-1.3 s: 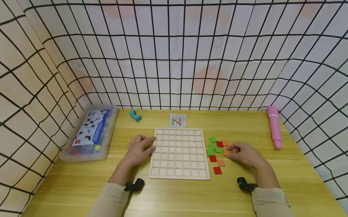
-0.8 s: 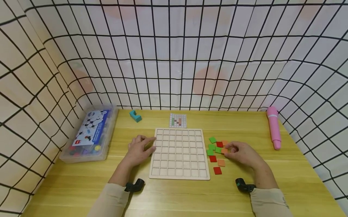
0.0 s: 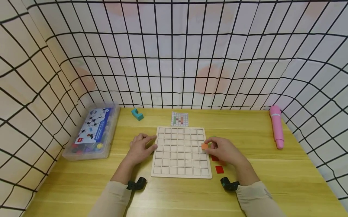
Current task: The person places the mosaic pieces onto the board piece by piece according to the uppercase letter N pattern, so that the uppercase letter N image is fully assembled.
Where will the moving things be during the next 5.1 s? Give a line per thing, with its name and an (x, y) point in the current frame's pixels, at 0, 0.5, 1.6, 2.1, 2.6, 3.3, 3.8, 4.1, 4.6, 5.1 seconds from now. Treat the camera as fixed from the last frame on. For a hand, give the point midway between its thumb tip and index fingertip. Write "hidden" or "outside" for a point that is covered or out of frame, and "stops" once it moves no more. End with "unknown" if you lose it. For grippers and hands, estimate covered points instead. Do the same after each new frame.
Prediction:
orange square mosaic tile: (204, 146) (193, 144) (188, 142) stops
right hand: (207, 147) (196, 145) (190, 142) (190, 142) (194, 141) (211, 139) (227, 137) (230, 139) stops

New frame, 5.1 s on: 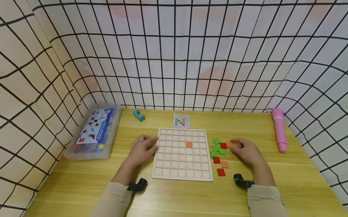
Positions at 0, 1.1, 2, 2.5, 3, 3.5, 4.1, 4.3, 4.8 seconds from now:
orange square mosaic tile: (229, 145) (229, 144) (217, 143) (205, 146) (196, 149) (191, 151) stops
right hand: (232, 144) (231, 144) (219, 143) (208, 147) (198, 150) (195, 152) (192, 151) (192, 151) (200, 148)

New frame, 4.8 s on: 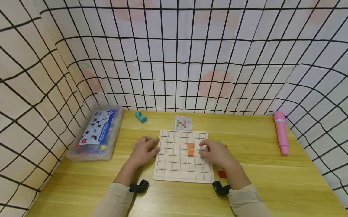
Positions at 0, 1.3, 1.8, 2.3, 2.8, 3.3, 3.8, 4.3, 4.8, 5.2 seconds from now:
orange square mosaic tile: (226, 166) (226, 166) (227, 166) (227, 165) (224, 162) (214, 159) (204, 160) (197, 159) (193, 159) (192, 158)
right hand: (201, 150) (228, 165) (230, 167) (230, 166) (227, 163) (217, 160) (208, 160) (201, 159) (197, 159) (196, 159)

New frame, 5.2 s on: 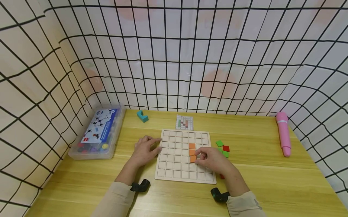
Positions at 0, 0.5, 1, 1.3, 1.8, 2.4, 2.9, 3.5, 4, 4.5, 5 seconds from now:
right hand: (197, 159) (197, 159) (197, 160) (199, 158) (214, 154) (229, 151) (231, 149) stops

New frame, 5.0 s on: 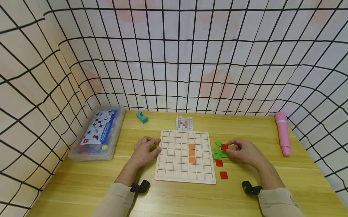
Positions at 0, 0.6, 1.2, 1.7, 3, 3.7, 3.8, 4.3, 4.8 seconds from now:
red square mosaic tile: (224, 147) (216, 148) (208, 155) (200, 160) (193, 167) stops
right hand: (228, 148) (221, 151) (212, 157) (205, 162) (197, 168) (196, 168) (196, 168) (202, 165) (215, 167)

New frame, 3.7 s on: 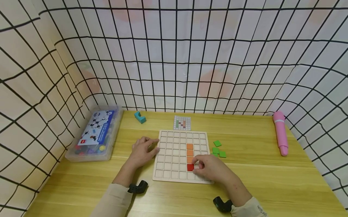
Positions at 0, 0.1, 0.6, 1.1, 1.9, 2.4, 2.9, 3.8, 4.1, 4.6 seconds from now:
red square mosaic tile: (222, 175) (222, 175) (222, 175) (222, 175) (222, 175) (222, 175) (221, 174) (212, 166) (207, 164) (196, 162)
right hand: (195, 168) (195, 168) (200, 164) (214, 167) (224, 173) (225, 175) (225, 175) (215, 167) (210, 166) (200, 163)

